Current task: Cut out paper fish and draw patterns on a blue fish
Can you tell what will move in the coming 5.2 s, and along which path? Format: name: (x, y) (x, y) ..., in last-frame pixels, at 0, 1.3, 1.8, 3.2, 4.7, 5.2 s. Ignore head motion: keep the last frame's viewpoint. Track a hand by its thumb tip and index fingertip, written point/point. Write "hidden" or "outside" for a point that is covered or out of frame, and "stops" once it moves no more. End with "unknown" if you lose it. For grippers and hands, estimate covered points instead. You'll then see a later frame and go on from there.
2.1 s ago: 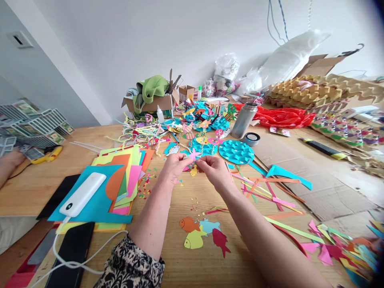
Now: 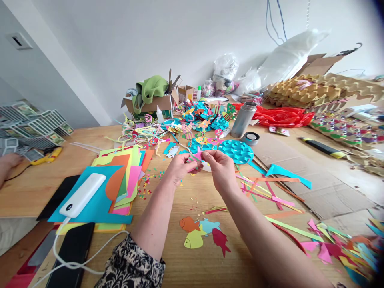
left hand: (203, 163)/(200, 161) (191, 155)/(189, 156) (193, 158)/(193, 157) (195, 158)/(194, 159) stops
right hand: (203, 152)/(203, 156) (200, 156)/(200, 157) (196, 157)/(202, 154) (196, 158)/(202, 155) (198, 155)/(201, 154) (194, 159)/(200, 154)

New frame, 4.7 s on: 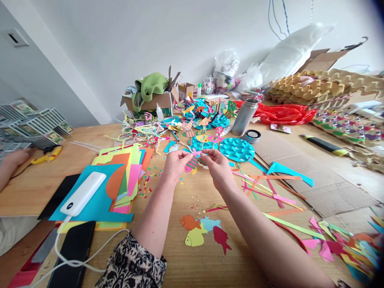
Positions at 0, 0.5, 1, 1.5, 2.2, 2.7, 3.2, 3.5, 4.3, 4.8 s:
right hand: (199, 153)/(202, 153) (195, 157)/(200, 152) (196, 157)/(201, 152) (194, 159)/(199, 153) (197, 157)/(202, 151) (197, 157)/(200, 152) (196, 157)/(201, 152) stops

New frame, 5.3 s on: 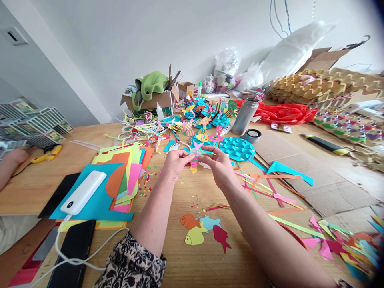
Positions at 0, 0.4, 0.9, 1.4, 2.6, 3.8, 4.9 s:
pink striped paper fish: (196, 156) (197, 154) (197, 152) (199, 151) (198, 153) (188, 155) (195, 158)
red-handled scissors: (296, 237) (296, 237) (296, 237) (296, 237) (296, 237) (296, 237) (290, 218)
left hand: (198, 156)/(195, 158) (199, 154)/(195, 157) (198, 156)/(195, 158) (199, 157)/(196, 158) (199, 157)/(195, 159) (188, 151)/(186, 150) (198, 153)/(194, 154)
right hand: (197, 156)/(202, 149) (198, 156)/(204, 148) (199, 154)/(203, 148) (198, 155)/(205, 144) (201, 152)/(206, 146) (263, 211)/(270, 217) (263, 218)/(269, 220)

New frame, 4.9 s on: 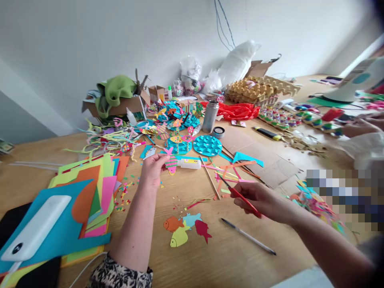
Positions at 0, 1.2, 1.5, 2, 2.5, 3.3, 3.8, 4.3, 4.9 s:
pink striped paper fish: (170, 161) (169, 162) (169, 163) (171, 164) (171, 164) (180, 164) (182, 163) (170, 155) (169, 155)
red-handled scissors: (241, 198) (183, 175) (184, 175) (185, 175) (185, 175) (194, 165) (196, 165) (186, 172) (185, 172)
left hand: (171, 156)/(168, 157) (171, 158)/(168, 159) (170, 158)/(167, 161) (172, 159)/(170, 161) (173, 160)/(171, 161) (182, 160)/(180, 162) (186, 168)/(184, 166) (176, 156)/(173, 156) (177, 155)/(173, 154)
right hand: (229, 202)/(235, 202) (177, 178)/(186, 179) (177, 179)/(187, 180) (177, 178)/(188, 180) (178, 177)/(188, 179) (184, 171)/(189, 166) (186, 170)/(192, 165) (178, 174)/(186, 175) (178, 175)/(187, 178)

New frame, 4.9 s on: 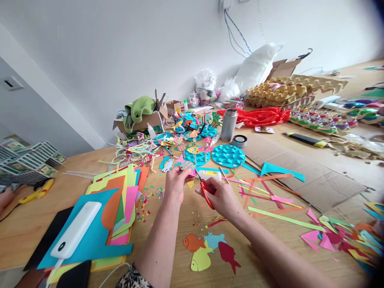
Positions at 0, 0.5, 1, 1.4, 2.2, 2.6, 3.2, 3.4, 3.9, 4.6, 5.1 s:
left hand: (195, 168)/(191, 166) (194, 170)/(189, 171) (196, 170)/(192, 171) stops

